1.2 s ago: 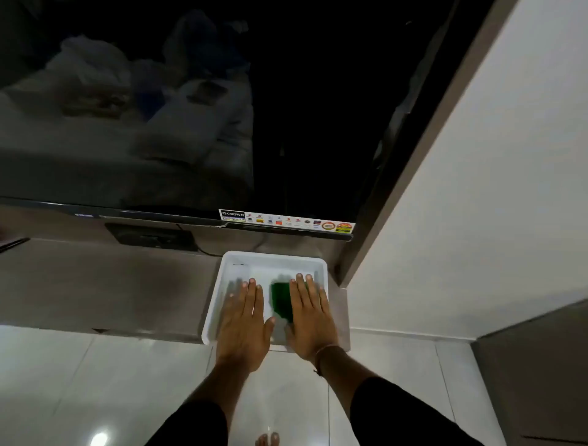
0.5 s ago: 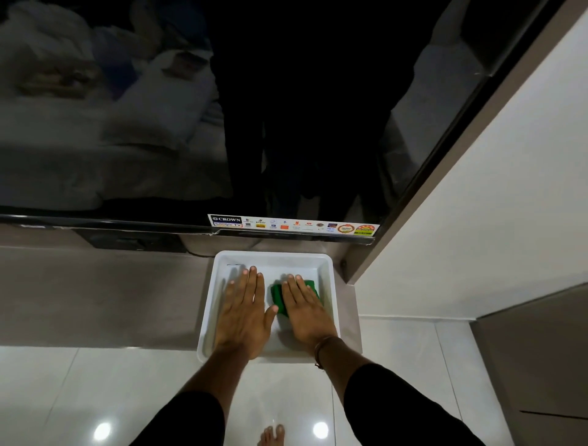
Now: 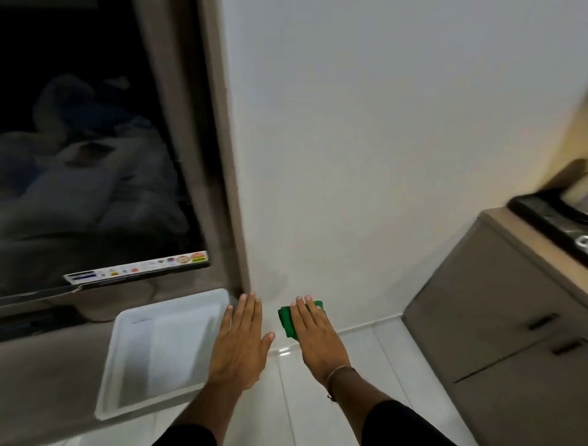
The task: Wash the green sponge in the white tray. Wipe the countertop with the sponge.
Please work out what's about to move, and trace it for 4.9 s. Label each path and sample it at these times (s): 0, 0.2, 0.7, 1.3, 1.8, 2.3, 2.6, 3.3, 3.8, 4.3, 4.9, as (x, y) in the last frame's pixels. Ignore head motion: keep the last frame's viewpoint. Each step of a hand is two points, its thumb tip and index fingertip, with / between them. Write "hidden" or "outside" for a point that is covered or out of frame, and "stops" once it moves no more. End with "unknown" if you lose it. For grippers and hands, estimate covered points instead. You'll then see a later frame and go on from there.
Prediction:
green sponge: (299, 318) (398, 326) outside outside outside outside outside outside outside outside outside
left hand: (273, 330)/(256, 302) (379, 336)/(357, 298) outside outside outside outside outside stops
right hand: (312, 330)/(299, 297) (410, 340)/(402, 303) outside outside outside outside outside outside outside outside outside

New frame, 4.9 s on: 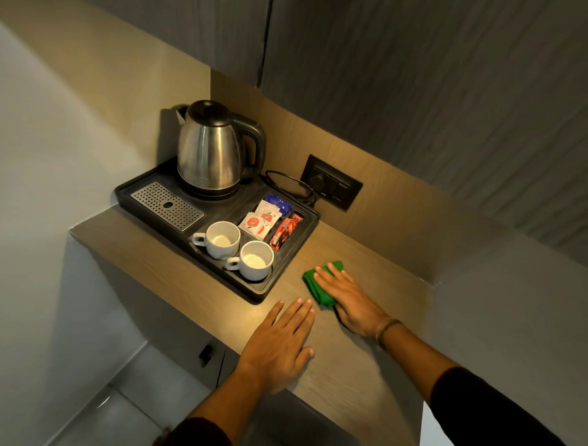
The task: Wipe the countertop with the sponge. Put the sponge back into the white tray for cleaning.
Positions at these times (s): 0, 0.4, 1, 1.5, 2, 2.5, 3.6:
green sponge: (323, 283) (365, 289) (354, 335) (356, 381) (328, 414) outside hidden
left hand: (315, 347)/(313, 309) (314, 346)/(313, 308) (312, 347)/(311, 309) (312, 347)/(312, 309) outside/(189, 399) outside unknown
right hand: (338, 302)/(320, 276) (371, 309)/(360, 275) (363, 365)/(354, 322) (359, 408)/(356, 364) (325, 442)/(320, 391) outside unknown

